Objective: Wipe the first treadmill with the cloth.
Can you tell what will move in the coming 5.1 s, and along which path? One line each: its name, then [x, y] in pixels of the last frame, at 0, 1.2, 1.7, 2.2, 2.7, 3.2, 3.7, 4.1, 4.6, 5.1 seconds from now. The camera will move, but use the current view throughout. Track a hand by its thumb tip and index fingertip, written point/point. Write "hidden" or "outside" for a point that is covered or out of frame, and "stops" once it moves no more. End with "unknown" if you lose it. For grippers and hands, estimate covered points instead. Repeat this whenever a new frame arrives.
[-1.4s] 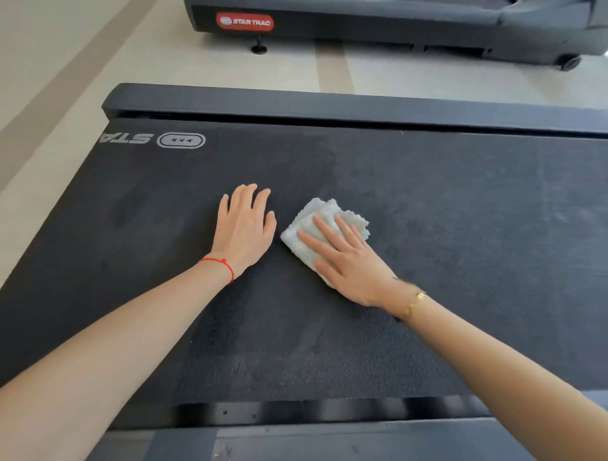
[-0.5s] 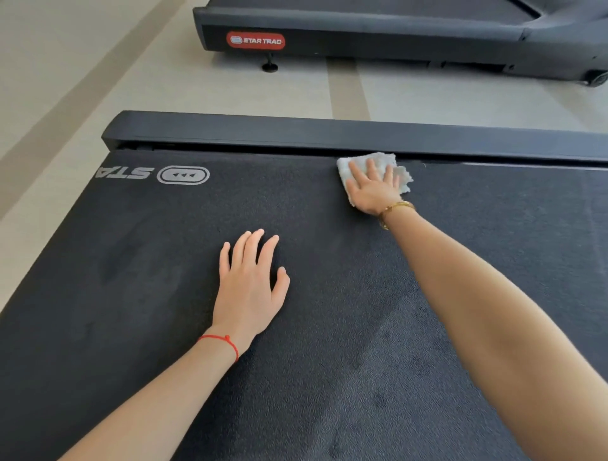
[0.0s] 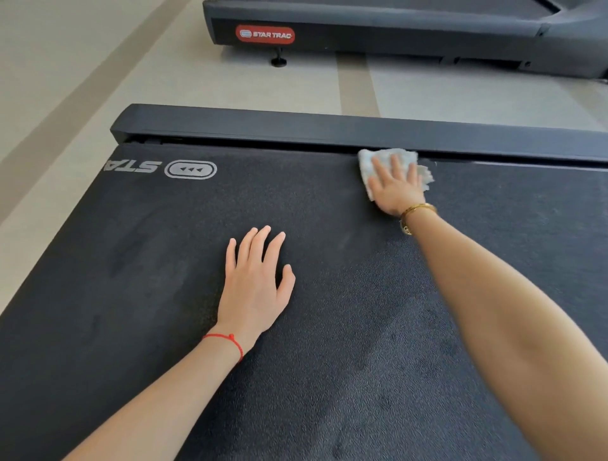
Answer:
light gray cleaning cloth: [393, 171] [394, 216] [360, 203] [335, 174] [380, 175] [382, 240] [335, 375] [313, 452] [382, 341] [410, 306]
left hand: [284, 265]/[277, 235] [284, 266]/[277, 236] [283, 268]/[276, 238] [283, 266]/[276, 239] [285, 266]/[277, 238] [271, 279]/[273, 249] [260, 310]/[263, 275] stops
right hand: [372, 178]/[376, 159] [393, 223]/[384, 204] [356, 212]/[350, 190] [319, 189]/[311, 169] [361, 187]/[359, 169] [370, 256]/[360, 230] [338, 408]/[317, 364] outside/[282, 460] [364, 369]/[352, 325] [389, 322]/[384, 286]

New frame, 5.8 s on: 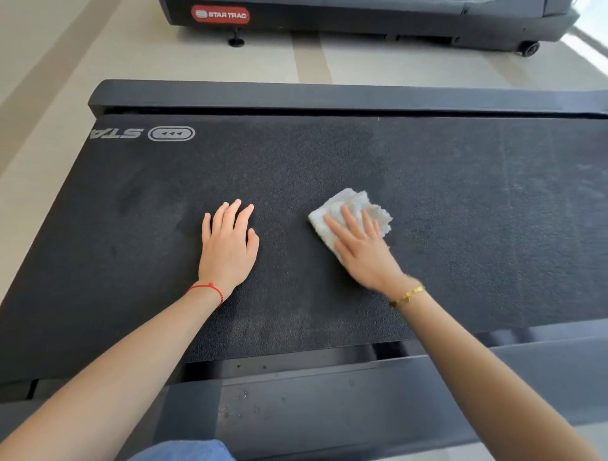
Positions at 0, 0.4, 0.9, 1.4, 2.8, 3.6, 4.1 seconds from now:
light gray cleaning cloth: [349, 220] [346, 274] [356, 270] [379, 175] [332, 148] [365, 133] [374, 216]
left hand: [248, 229]/[247, 206] [248, 232]/[247, 208] [285, 220]/[285, 197] [300, 223]/[295, 204] stops
right hand: [337, 238]/[329, 213] [347, 296]/[333, 268] [362, 293]/[340, 269] [372, 191]/[360, 172] [328, 161]/[316, 146] [356, 139]/[352, 124] [380, 236]/[359, 218]

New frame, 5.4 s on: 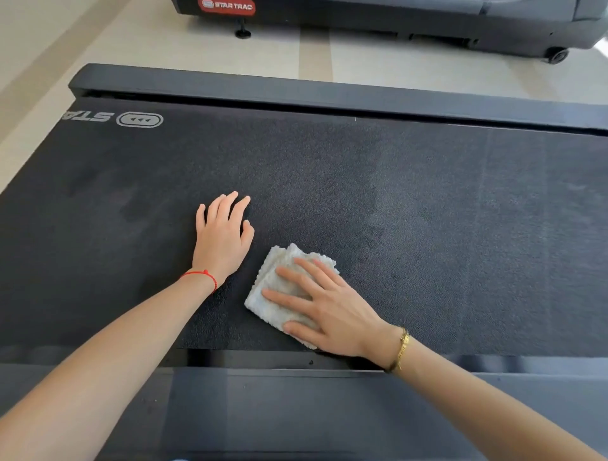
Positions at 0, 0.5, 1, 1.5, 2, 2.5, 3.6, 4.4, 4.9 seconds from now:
light gray cleaning cloth: [290, 291] [290, 287] [316, 296] [338, 257] [268, 306] [349, 248] [344, 296] [387, 235] [381, 205]
left hand: [244, 221]/[243, 198] [243, 221]/[243, 198] [243, 222]/[243, 199] [243, 222]/[243, 198] [242, 222]/[243, 199] [243, 222]/[243, 198] [248, 218]/[245, 201] [316, 226]/[310, 203] [316, 230]/[311, 204]
right hand: [287, 320]/[271, 288] [291, 307]/[272, 279] [309, 322]/[292, 290] [325, 275]/[315, 246] [266, 336]/[243, 310] [332, 265]/[326, 236] [334, 320]/[323, 285] [381, 252]/[365, 228] [374, 221]/[358, 199]

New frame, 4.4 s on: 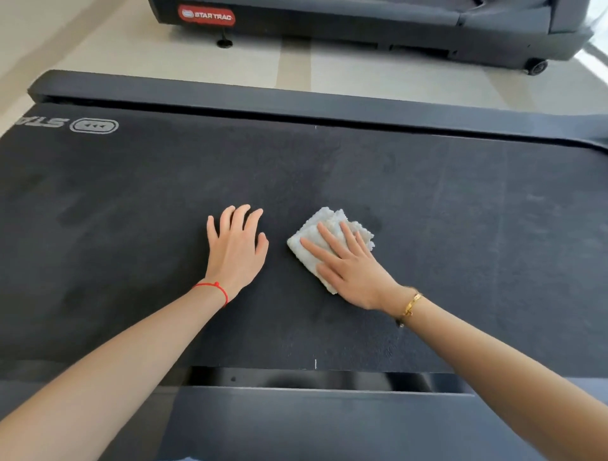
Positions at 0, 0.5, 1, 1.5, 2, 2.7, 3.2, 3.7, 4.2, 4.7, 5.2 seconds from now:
light gray cleaning cloth: [329, 244] [328, 214] [317, 182] [312, 143] [323, 134] [346, 168] [350, 225] [313, 324] [315, 305] [376, 240] [373, 274]
right hand: [322, 262]/[306, 237] [320, 230]/[305, 207] [306, 195]/[296, 175] [299, 149]/[293, 135] [309, 140]/[306, 125] [336, 179]/[329, 160] [345, 237]/[333, 213] [321, 345]/[294, 317] [315, 328]/[293, 300] [365, 256]/[355, 229] [372, 292]/[356, 264]

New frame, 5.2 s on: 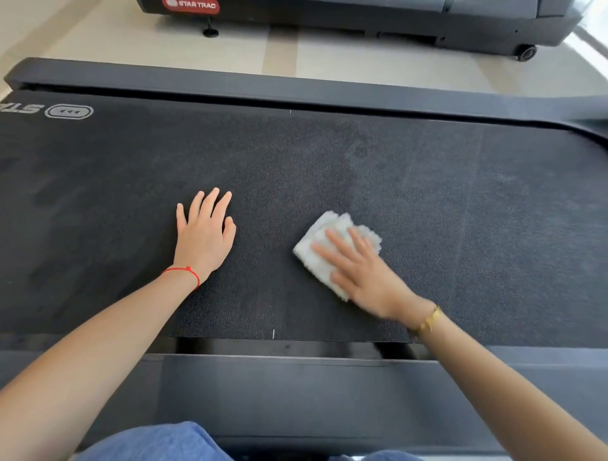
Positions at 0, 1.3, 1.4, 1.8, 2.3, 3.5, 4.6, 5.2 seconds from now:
light gray cleaning cloth: [335, 250] [385, 152] [364, 148] [380, 134] [314, 139] [361, 156] [364, 208] [370, 222]
left hand: [227, 218]/[224, 194] [284, 196]/[279, 175] [283, 196]/[279, 176] [283, 196]/[278, 176] [282, 196]/[277, 175] [283, 196]/[278, 176] [279, 211]/[276, 189] [279, 214]/[276, 191]
right hand: [334, 267]/[319, 241] [368, 158]/[369, 142] [347, 155]/[347, 138] [365, 139]/[366, 125] [306, 149]/[299, 132] [350, 165]/[345, 148] [354, 222]/[348, 197] [360, 238]/[354, 212]

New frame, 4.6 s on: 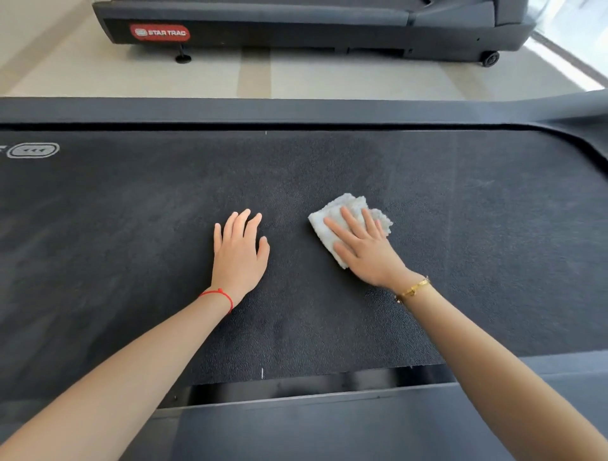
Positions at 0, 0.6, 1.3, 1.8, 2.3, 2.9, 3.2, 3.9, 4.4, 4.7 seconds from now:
light gray cleaning cloth: [348, 225] [355, 240] [378, 242] [352, 255] [385, 203] [387, 206] [402, 167] [375, 144] [381, 138] [356, 163]
left hand: [260, 236]/[255, 214] [260, 240]/[255, 216] [260, 243]/[258, 216] [287, 223]/[288, 194] [321, 219]/[313, 195] [321, 223]/[312, 201] stops
right hand: [339, 241]/[331, 216] [346, 258]/[338, 231] [365, 255]/[357, 231] [350, 272]/[336, 246] [379, 216]/[365, 195] [383, 217]/[368, 197] [394, 174]/[385, 157] [362, 151]/[356, 138] [367, 143]/[363, 131] [353, 174]/[338, 160]

